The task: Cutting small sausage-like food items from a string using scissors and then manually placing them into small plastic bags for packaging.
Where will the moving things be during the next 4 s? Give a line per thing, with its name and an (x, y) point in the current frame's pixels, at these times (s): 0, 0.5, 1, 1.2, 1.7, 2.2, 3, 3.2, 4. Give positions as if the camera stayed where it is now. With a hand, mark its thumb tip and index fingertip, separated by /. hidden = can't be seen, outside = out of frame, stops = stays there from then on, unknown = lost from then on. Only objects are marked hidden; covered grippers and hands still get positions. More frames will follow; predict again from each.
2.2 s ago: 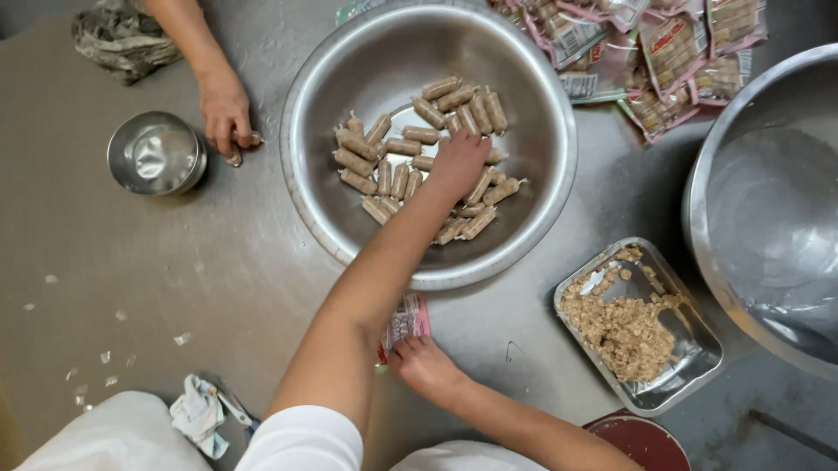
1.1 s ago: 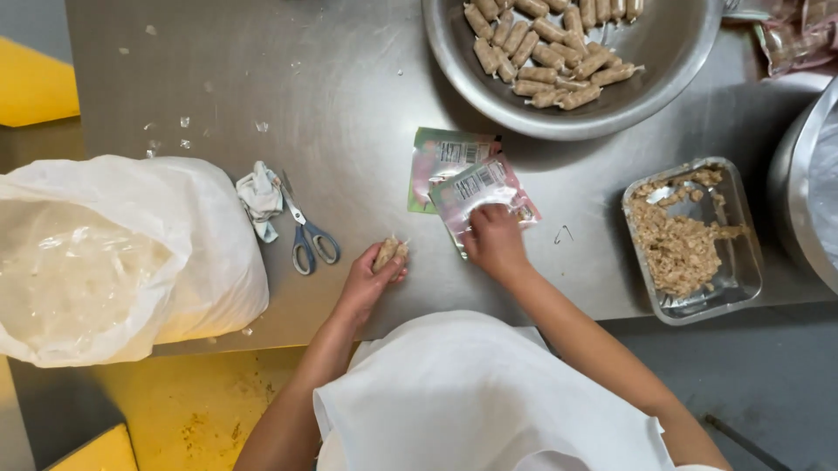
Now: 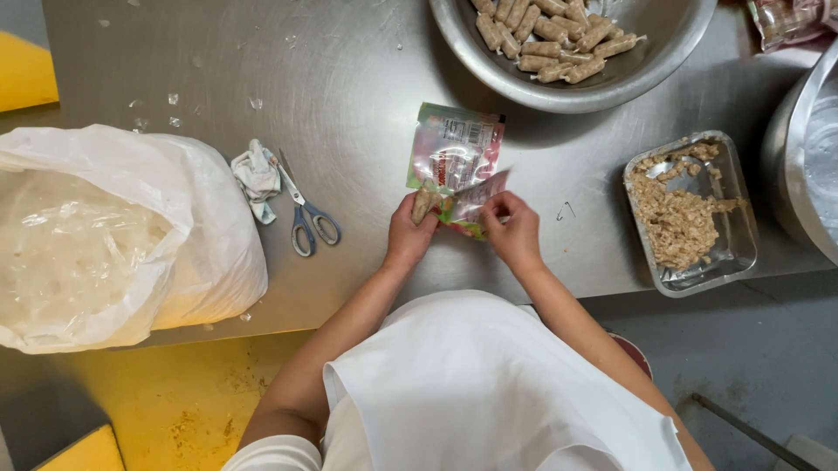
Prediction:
pink and green plastic pouch: (474, 204) (507, 163) (506, 184) (495, 197) (484, 213) (444, 209) (465, 201) (465, 200) (475, 199)
pair of small sausages: (424, 204) (440, 205) (458, 206) (454, 216) (498, 214) (459, 215) hidden hidden hidden
pair of small sausages: hidden hidden hidden hidden hidden (616, 43) (616, 43) (616, 43) (643, 49)
left hand: (442, 214)/(432, 193) (472, 227)/(470, 210) (461, 221)/(462, 200) (467, 226)/(464, 193) (464, 241)/(475, 221) (447, 239)/(447, 197) (476, 189)/(470, 196) (578, 65)/(578, 60) (658, 47)/(660, 32)
right hand: (483, 213)/(484, 209) (476, 194)/(472, 189) (474, 199)/(469, 187) (465, 206)/(459, 193) (440, 242)/(431, 229) (535, 213)/(568, 187) (473, 226)/(466, 199) (476, 226)/(470, 197) (481, 219)/(477, 191)

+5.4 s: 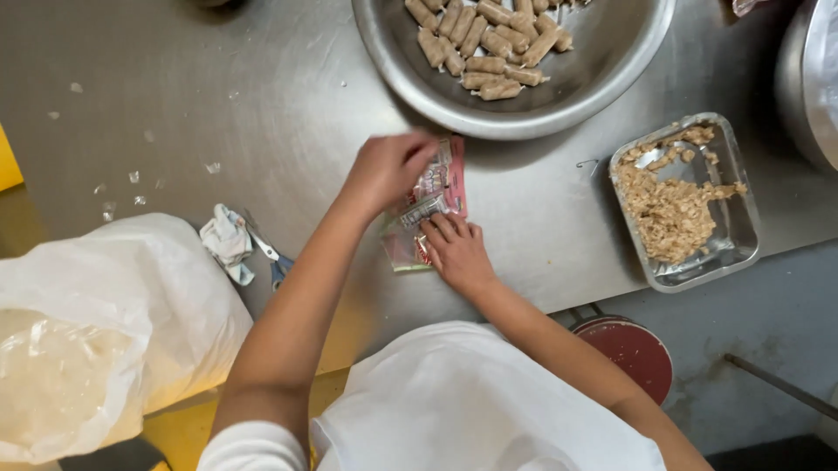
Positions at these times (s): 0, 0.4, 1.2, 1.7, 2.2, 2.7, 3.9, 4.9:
pink and green plastic pouch: (422, 235) (430, 231) (420, 234) (478, 218) outside outside hidden hidden
pink and green plastic pouch: (429, 177) (429, 177) (429, 177) (429, 177) (429, 177) (429, 177) (424, 173) (465, 194)
stack of empty printed pouches: hidden hidden hidden hidden outside outside (324, 119) (320, 143)
pair of small sausages: (492, 86) (529, 84) (426, 235) hidden hidden hidden hidden hidden
pair of small sausages: hidden hidden hidden hidden hidden hidden outside (563, 14)
left hand: (433, 162)/(431, 163) (516, 106)/(524, 82) (416, 235)/(411, 227) (424, 248)/(437, 230) (377, 120)/(383, 114) outside (315, 84)/(295, 61) (548, 54)/(552, 19)
right hand: (427, 249)/(419, 227) (430, 248)/(423, 226) (437, 263)/(439, 210) (507, 213)/(494, 199) unknown

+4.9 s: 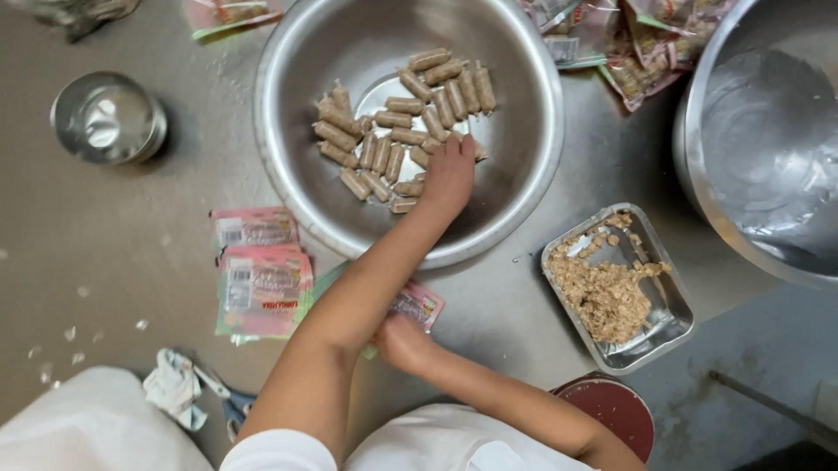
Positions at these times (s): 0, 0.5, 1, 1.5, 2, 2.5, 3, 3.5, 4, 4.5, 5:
pink and green plastic pouch: (409, 310) (422, 316) (442, 370) (454, 376) (418, 363) (423, 399) (427, 365) (425, 365) (428, 364) (431, 359) (422, 356)
pair of small sausages: (467, 148) (354, 358) (359, 468) (362, 448) (364, 431) (424, 436) hidden hidden hidden hidden hidden
pair of small sausages: hidden hidden hidden hidden hidden hidden hidden (406, 218) (422, 204) (468, 198) (348, 404)
left hand: (466, 169)/(464, 140) (398, 343)/(363, 299) (394, 424)/(355, 377) (414, 426)/(422, 389) (387, 404)/(376, 376) (419, 413)/(404, 375) (424, 366)/(428, 344) (392, 393)/(401, 392) (417, 205)/(423, 183) (467, 213)/(460, 193) (356, 412)/(347, 380)
right hand: (370, 343)/(372, 342) (435, 324)/(442, 315) (431, 387)/(422, 381) (395, 435)/(388, 434) (369, 462)/(359, 460) outside (424, 422)/(417, 390) (418, 409)/(415, 373) (422, 408)/(418, 372) (424, 403)/(421, 367) (393, 389)/(390, 355)

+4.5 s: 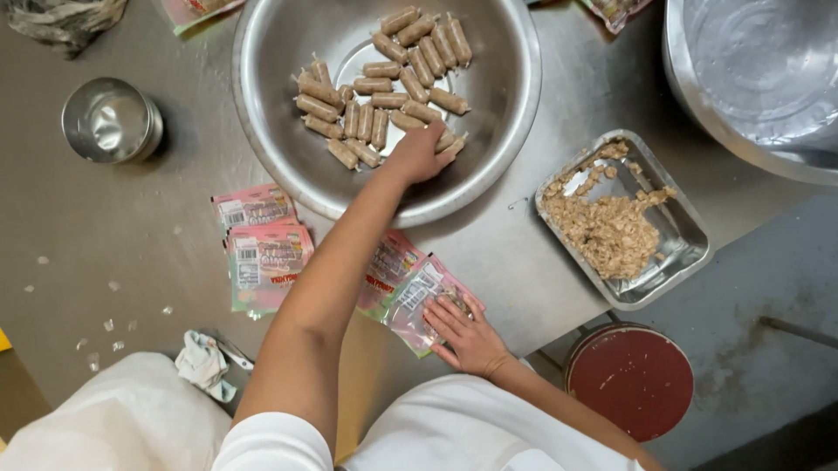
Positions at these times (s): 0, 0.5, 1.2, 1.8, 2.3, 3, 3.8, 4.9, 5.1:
pink and green plastic pouch: (431, 306) (423, 306) (415, 298) (414, 306) (414, 309) (524, 174) hidden hidden hidden
pink and green plastic pouch: (386, 272) (386, 272) (386, 272) (386, 272) (386, 272) (386, 272) (386, 272) (409, 299) (437, 286)
pair of small sausages: (449, 143) (353, 354) hidden hidden hidden hidden hidden hidden hidden
small sausage: hidden (398, 173) (398, 173) (399, 199) (413, 313) hidden hidden hidden hidden
left hand: (449, 157)/(442, 139) (361, 360)/(350, 332) (406, 294)/(407, 301) (392, 215)/(394, 195) (394, 303)/(396, 292) (363, 303)/(373, 289) (275, 258)/(272, 248) (410, 105)/(415, 99) (440, 102)/(452, 95)
right hand: (429, 349)/(422, 314) (398, 340)/(391, 306) (417, 316)/(415, 294) (425, 326)/(418, 295) (431, 336)/(429, 279) (559, 169)/(550, 151) (384, 193)/(374, 185) (413, 306)/(414, 303) (424, 285)/(425, 288)

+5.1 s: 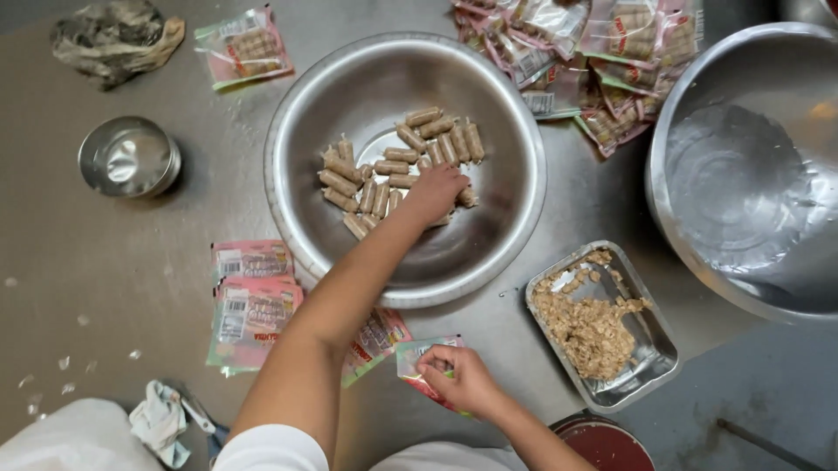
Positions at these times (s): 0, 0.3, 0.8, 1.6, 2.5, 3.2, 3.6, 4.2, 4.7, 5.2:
pink and green plastic pouch: (432, 369) (442, 352) (418, 389) (400, 410) (307, 458) (385, 393) (403, 386) (371, 452) (345, 466) (357, 412)
small sausage: (465, 196) (440, 234) (289, 408) hidden (345, 425) hidden hidden hidden hidden hidden
small sausage: hidden (459, 241) (338, 420) hidden (362, 428) hidden hidden hidden hidden hidden
pair of small sausages: hidden hidden (433, 216) (433, 216) (433, 216) (433, 216) (436, 202) (380, 382) (315, 444) hidden
left hand: (455, 190)/(467, 185) (452, 256)/(454, 239) (309, 412)/(301, 397) (369, 467)/(363, 453) (339, 443)/(339, 417) (415, 301)/(416, 304) (447, 218)/(437, 199) (367, 426)/(361, 400) outside/(291, 451) (346, 431)/(340, 407)
right hand: (421, 368)/(421, 371) (449, 375)/(442, 369) (408, 413)/(398, 410) (370, 415)/(366, 410) outside (395, 415)/(380, 388) (403, 407)/(391, 379) (388, 396)/(385, 369) outside/(329, 448) (344, 442)/(333, 412)

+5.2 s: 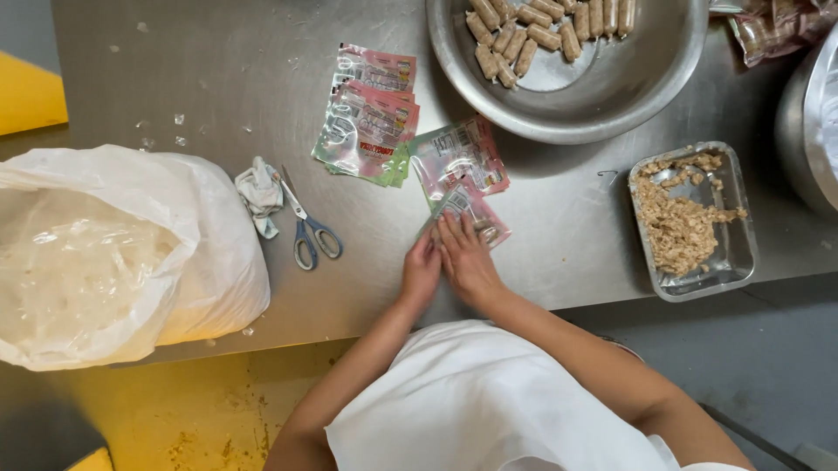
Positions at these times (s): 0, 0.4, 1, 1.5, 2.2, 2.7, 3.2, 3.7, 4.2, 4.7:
pink and green plastic pouch: (467, 220) (453, 223) (470, 214) (468, 212) (470, 213) (603, 146) (682, 64) outside outside outside
pink and green plastic pouch: (458, 160) (458, 160) (458, 160) (458, 160) (458, 160) (458, 160) (458, 160) (472, 160) (498, 159) (526, 181)
small sausage: hidden (486, 61) (492, 53) (407, 224) hidden hidden hidden hidden hidden hidden
pair of small sausages: hidden hidden hidden hidden hidden hidden hidden hidden outside (642, 7)
left hand: (443, 243)/(438, 225) (463, 219)/(461, 221) (499, 56)/(501, 56) (413, 221)/(415, 205) (448, 218)/(445, 202) (453, 159)/(461, 146) (391, 123)/(394, 119) (510, 4)/outside outside (635, 18)/outside
right hand: (444, 247)/(441, 218) (466, 219)/(460, 204) (475, 233)/(469, 202) (484, 227)/(488, 190) (459, 271)/(457, 230) (642, 125)/(640, 114) outside (431, 186)/(442, 164) (483, 177)/(477, 171) (494, 183)/(511, 186)

